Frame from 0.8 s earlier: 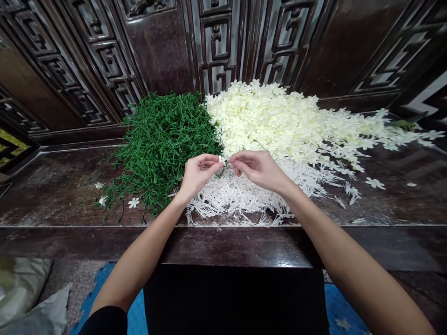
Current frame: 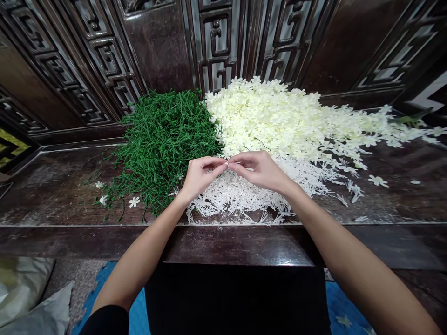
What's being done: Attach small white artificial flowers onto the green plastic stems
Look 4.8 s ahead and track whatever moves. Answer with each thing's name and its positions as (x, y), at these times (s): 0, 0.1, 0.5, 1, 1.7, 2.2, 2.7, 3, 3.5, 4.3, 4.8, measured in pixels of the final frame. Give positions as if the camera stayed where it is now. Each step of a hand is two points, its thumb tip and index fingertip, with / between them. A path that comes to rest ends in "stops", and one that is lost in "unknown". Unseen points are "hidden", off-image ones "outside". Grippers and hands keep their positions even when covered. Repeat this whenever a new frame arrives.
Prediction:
left hand: (229, 167)/(229, 164) (230, 167)/(229, 164) (230, 168)/(230, 165) (230, 168)/(230, 166) (229, 167)/(230, 165) (230, 168)/(230, 165) (230, 169)/(231, 165) (220, 158)/(222, 159) (228, 164)/(230, 157) (224, 160)/(223, 155) (229, 164)/(226, 159)
right hand: (226, 167)/(222, 167) (227, 167)/(221, 167) (227, 168)/(221, 168) (228, 168)/(222, 169) (228, 169)/(223, 169) (229, 169)/(224, 169) (229, 168)/(226, 170) (234, 163)/(233, 167) (234, 159)/(230, 163) (231, 161)/(229, 163) (230, 162)/(225, 165)

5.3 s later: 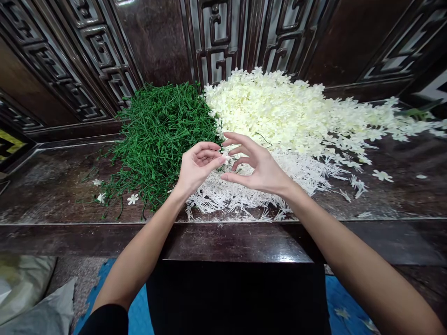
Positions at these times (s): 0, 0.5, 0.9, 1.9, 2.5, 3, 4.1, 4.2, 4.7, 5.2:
small white artificial flower: (226, 158) (237, 158) (249, 143) (232, 152) (230, 156) (232, 155) (229, 155) (229, 156) (229, 154) (208, 142)
green plastic stem: (227, 170) (227, 170) (227, 164) (221, 157) (221, 157) (221, 157) (221, 160) (221, 160) (221, 162) (207, 153)
left hand: (228, 160)/(220, 151) (230, 162)/(228, 156) (221, 165)/(231, 161) (222, 151)/(222, 154) (227, 154)/(225, 158) (229, 155)/(228, 157) (227, 155)/(226, 159) (227, 156)/(228, 161) (227, 155)/(227, 158) (201, 146)/(198, 140)
right hand: (221, 177)/(217, 136) (233, 162)/(233, 159) (242, 149)/(244, 150) (227, 158)/(225, 158) (228, 161)/(223, 160) (230, 158)/(224, 161) (231, 161)/(227, 161) (232, 162)/(227, 163) (228, 161)/(227, 161) (236, 160)/(228, 157)

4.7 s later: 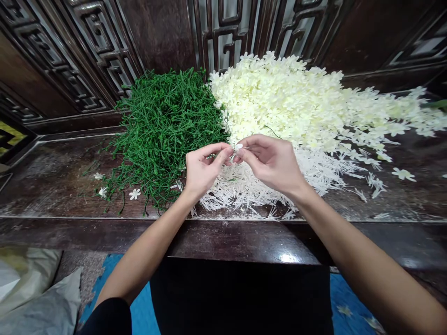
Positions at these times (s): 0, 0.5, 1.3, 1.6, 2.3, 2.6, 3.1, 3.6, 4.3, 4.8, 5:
small white artificial flower: (237, 148) (213, 135) hidden hidden hidden hidden hidden hidden hidden hidden hidden
green plastic stem: (231, 157) (214, 147) hidden hidden hidden hidden hidden hidden hidden hidden hidden
small white artificial flower: hidden hidden hidden hidden (237, 152) (245, 139) (232, 155) (234, 152) stops
left hand: (235, 149)/(234, 153) (206, 139)/(203, 132) (207, 143)/(204, 141) (213, 159)/(230, 152) (216, 147)/(220, 142) (223, 150)/(223, 144) (229, 160)/(236, 148) (234, 158)/(233, 140) (237, 154)/(239, 150) (233, 152)/(233, 153) (233, 153)/(234, 153)
right hand: (236, 156)/(234, 155) (243, 155)/(234, 152) (248, 155)/(243, 148) (252, 151)/(246, 140) (242, 157)/(232, 157) (249, 142)/(245, 137) (241, 154)/(239, 153) (239, 156)/(245, 158) (237, 153)/(260, 149) (235, 156)/(232, 134) (232, 157)/(233, 152)

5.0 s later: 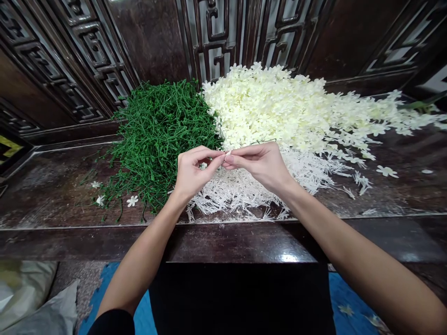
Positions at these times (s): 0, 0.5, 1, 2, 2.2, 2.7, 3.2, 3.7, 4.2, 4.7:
left hand: (226, 157)/(227, 158) (223, 157)/(223, 161) (212, 183)/(204, 176) (222, 156)/(224, 151) (229, 164)/(228, 156) (222, 153)/(222, 153) (228, 154)/(225, 158) (225, 153)/(224, 156) (228, 152)/(224, 161) (226, 154)/(222, 162)
right hand: (224, 161)/(225, 156) (221, 162)/(222, 163) (228, 152)/(232, 157) (223, 163)/(222, 162) (225, 162)/(224, 160) (227, 158)/(222, 156) (229, 158)/(224, 161) (230, 159)/(224, 167) (235, 159)/(226, 165) (228, 161)/(223, 165)

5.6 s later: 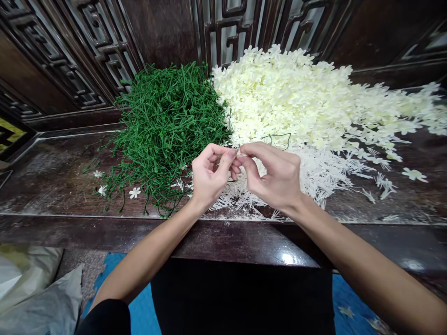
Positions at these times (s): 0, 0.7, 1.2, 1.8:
green plastic stem: (234, 163) (217, 173) (223, 173) (227, 173)
small white artificial flower: (239, 154) (238, 147) (242, 148) (246, 146)
left hand: (241, 149)/(235, 158) (235, 142)/(234, 143) (238, 143)/(238, 145) (236, 149)/(238, 152)
right hand: (247, 157)/(233, 163) (245, 162)/(249, 142) (245, 151)/(239, 153) (245, 152)/(241, 151)

